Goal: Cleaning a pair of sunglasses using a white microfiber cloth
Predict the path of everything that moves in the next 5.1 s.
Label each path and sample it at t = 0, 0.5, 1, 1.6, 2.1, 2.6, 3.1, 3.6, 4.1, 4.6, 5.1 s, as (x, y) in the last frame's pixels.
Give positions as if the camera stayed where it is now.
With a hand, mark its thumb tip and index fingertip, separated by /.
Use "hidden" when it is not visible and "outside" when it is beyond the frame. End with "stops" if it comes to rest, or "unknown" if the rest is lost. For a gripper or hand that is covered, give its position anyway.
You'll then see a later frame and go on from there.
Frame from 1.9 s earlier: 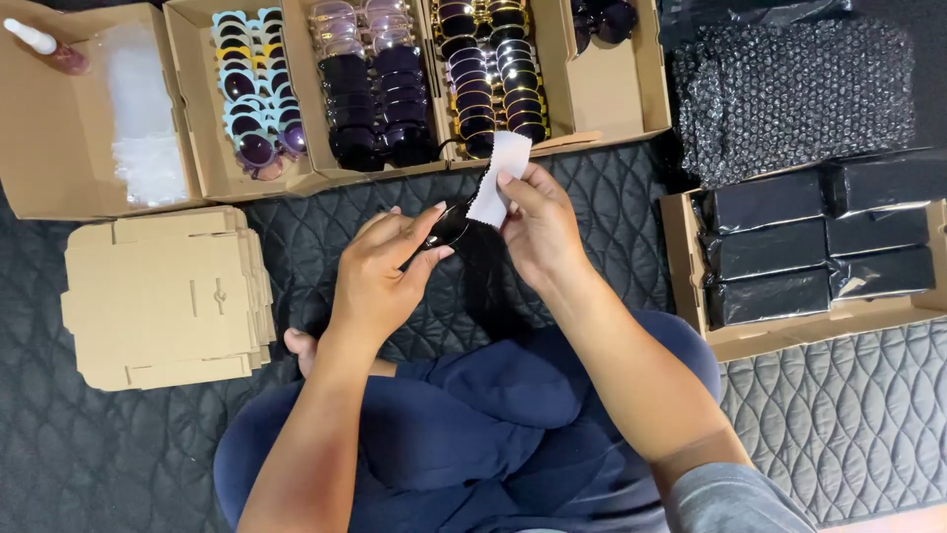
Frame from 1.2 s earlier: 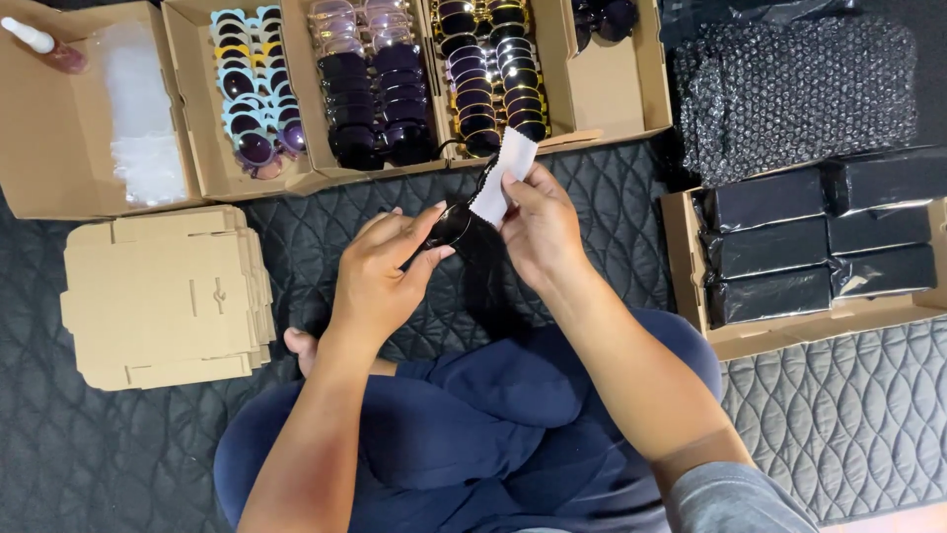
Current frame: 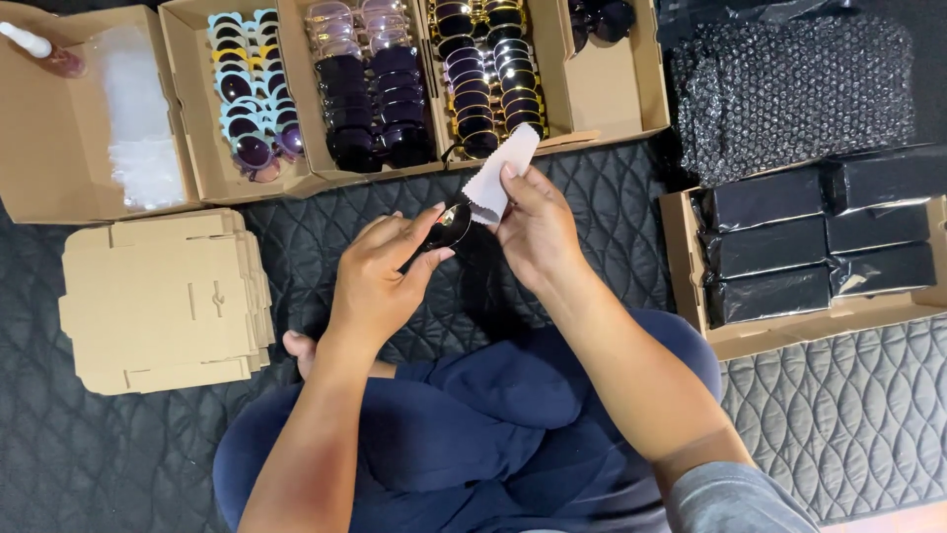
right hand: (505, 167)/(495, 164) (505, 168)/(495, 168) (503, 171)/(496, 168) (503, 171)/(495, 168) (498, 178)/(492, 172) (491, 180)/(489, 174) (486, 179)/(486, 175) (491, 168)/(489, 167) (507, 158)/(498, 166) (489, 172)/(490, 165) (493, 172)/(488, 168)

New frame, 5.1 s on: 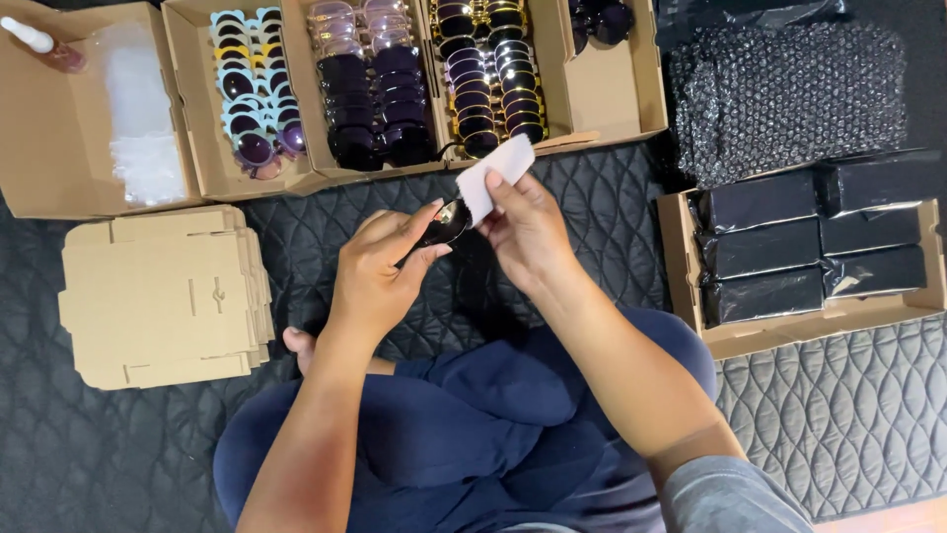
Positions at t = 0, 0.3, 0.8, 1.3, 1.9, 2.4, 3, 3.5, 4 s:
black round sunglasses: (457, 212) (448, 221) (454, 231) (440, 244) (473, 231) (467, 233) (447, 272) (439, 279) (452, 266)
white microfiber cloth: (494, 176) (489, 189) (502, 184) (488, 208) (454, 255) (462, 247) (445, 294) (429, 304) (421, 314)
left hand: (443, 243)/(437, 209) (440, 247)/(433, 210) (441, 264)/(434, 226) (438, 271)/(429, 232) (430, 284)/(440, 269) (439, 286)/(431, 255) (427, 330)/(415, 293) (433, 340)/(414, 308) (430, 333)/(423, 308)
right hand: (491, 170)/(486, 167) (484, 184)/(480, 181) (503, 179)/(497, 176) (484, 205)/(482, 195) (438, 253)/(447, 237) (445, 245)/(452, 231) (432, 295)/(440, 286) (408, 307)/(415, 299) (398, 320)/(412, 310)

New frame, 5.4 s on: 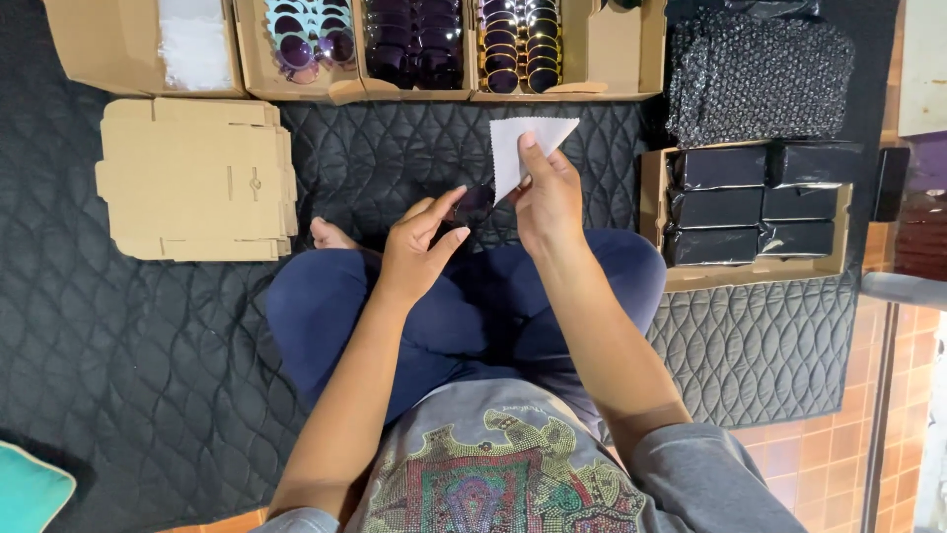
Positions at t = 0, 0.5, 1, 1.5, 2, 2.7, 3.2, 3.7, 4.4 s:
black round sunglasses: (485, 192) (478, 184) (482, 173) (477, 178) (480, 181) (473, 179) stops
white microfiber cloth: (524, 148) (486, 184) (464, 199) (461, 209) (471, 200) (486, 185) (481, 189) (478, 201) (474, 192)
right hand: (526, 133)/(517, 139) (474, 182)/(478, 179) (446, 201)/(456, 200) (445, 215)/(454, 209) (453, 203)/(459, 199) (471, 189)/(476, 187) (466, 195)/(477, 185) (465, 202)/(471, 197) (459, 191)/(465, 188)

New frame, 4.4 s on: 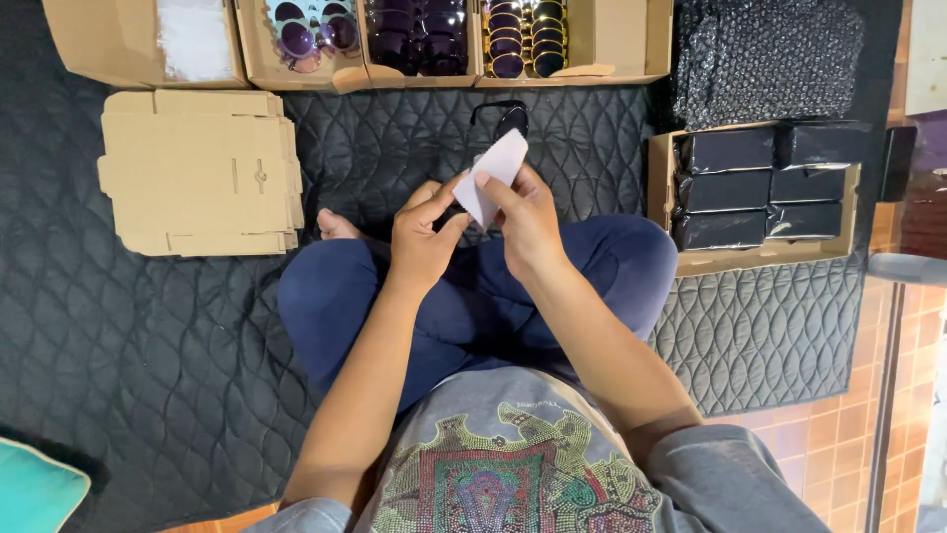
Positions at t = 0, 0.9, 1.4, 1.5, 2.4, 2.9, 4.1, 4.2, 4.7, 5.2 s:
black round sunglasses: (485, 166) (488, 184) (491, 186) (492, 185) (493, 187) (488, 183) (499, 170) (493, 174) (491, 191) (493, 188)
white microfiber cloth: (490, 176) (511, 155) (540, 132) (542, 138) (539, 142) (508, 165) (486, 193) (505, 174) (549, 138) (540, 147)
right hand: (475, 176)/(480, 172) (500, 151)/(505, 149) (537, 122)/(531, 132) (539, 128)/(531, 137) (532, 136)/(535, 129) (496, 163)/(501, 163) (466, 192)/(479, 191) (492, 172)/(500, 170) (547, 123)/(537, 132) (534, 139)/(535, 136)

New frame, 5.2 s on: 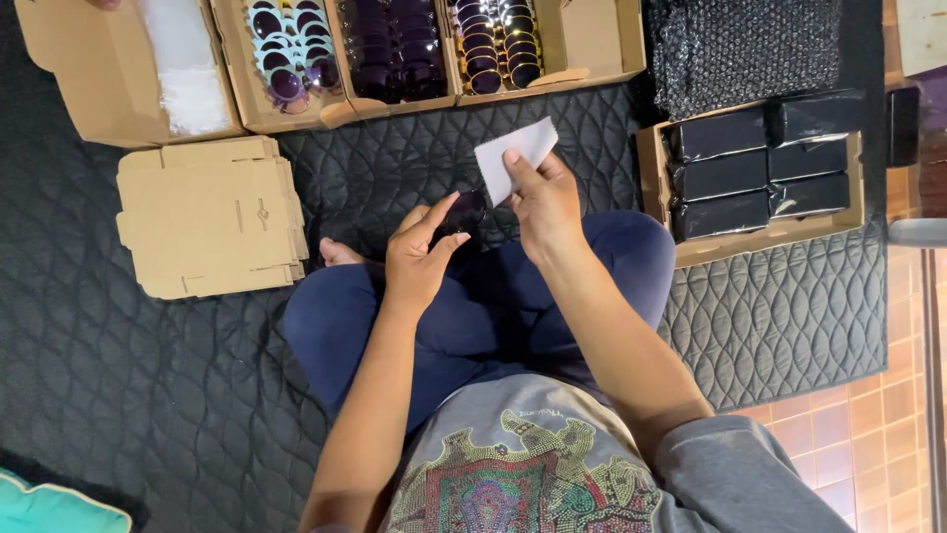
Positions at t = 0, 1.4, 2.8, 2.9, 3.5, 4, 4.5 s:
white microfiber cloth: (512, 157) (518, 158) (488, 191) (479, 197) (474, 211) (477, 203) (505, 169)
right hand: (505, 150)/(507, 147) (515, 145)/(514, 156) (472, 195)/(481, 197) (460, 201)/(472, 202) (457, 212)/(469, 216) (458, 206)/(471, 208) (497, 162)/(498, 166)

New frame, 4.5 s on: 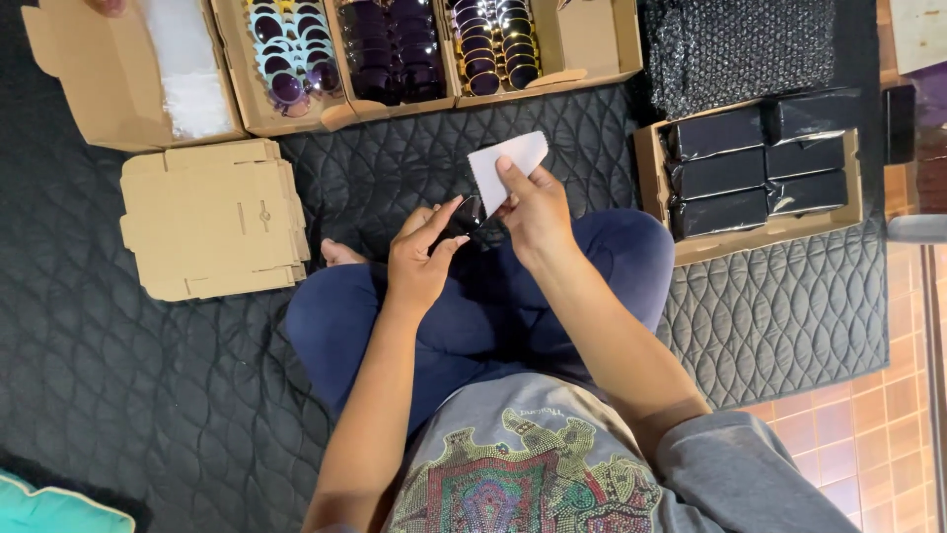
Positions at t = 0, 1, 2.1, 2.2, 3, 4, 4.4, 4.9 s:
black round sunglasses: (471, 204) (473, 197) (445, 232) (445, 238) (450, 259) (464, 264) (448, 255) (443, 244)
white microfiber cloth: (505, 167) (529, 167) (503, 234) (499, 239) (512, 268) (578, 199) (532, 204) (498, 227)
left hand: (463, 235)/(456, 199) (452, 223)/(446, 186) (423, 226)/(396, 207) (422, 230)/(394, 206) (424, 242)/(405, 220) (432, 235)/(436, 216) (423, 241)/(400, 210) (435, 246)/(404, 225)
right hand: (497, 160)/(498, 164) (526, 155)/(528, 167) (488, 238)/(499, 231) (486, 243)/(497, 234) (496, 271)/(502, 258) (590, 186)/(573, 181) (532, 192)/(525, 188) (490, 228)/(489, 227)

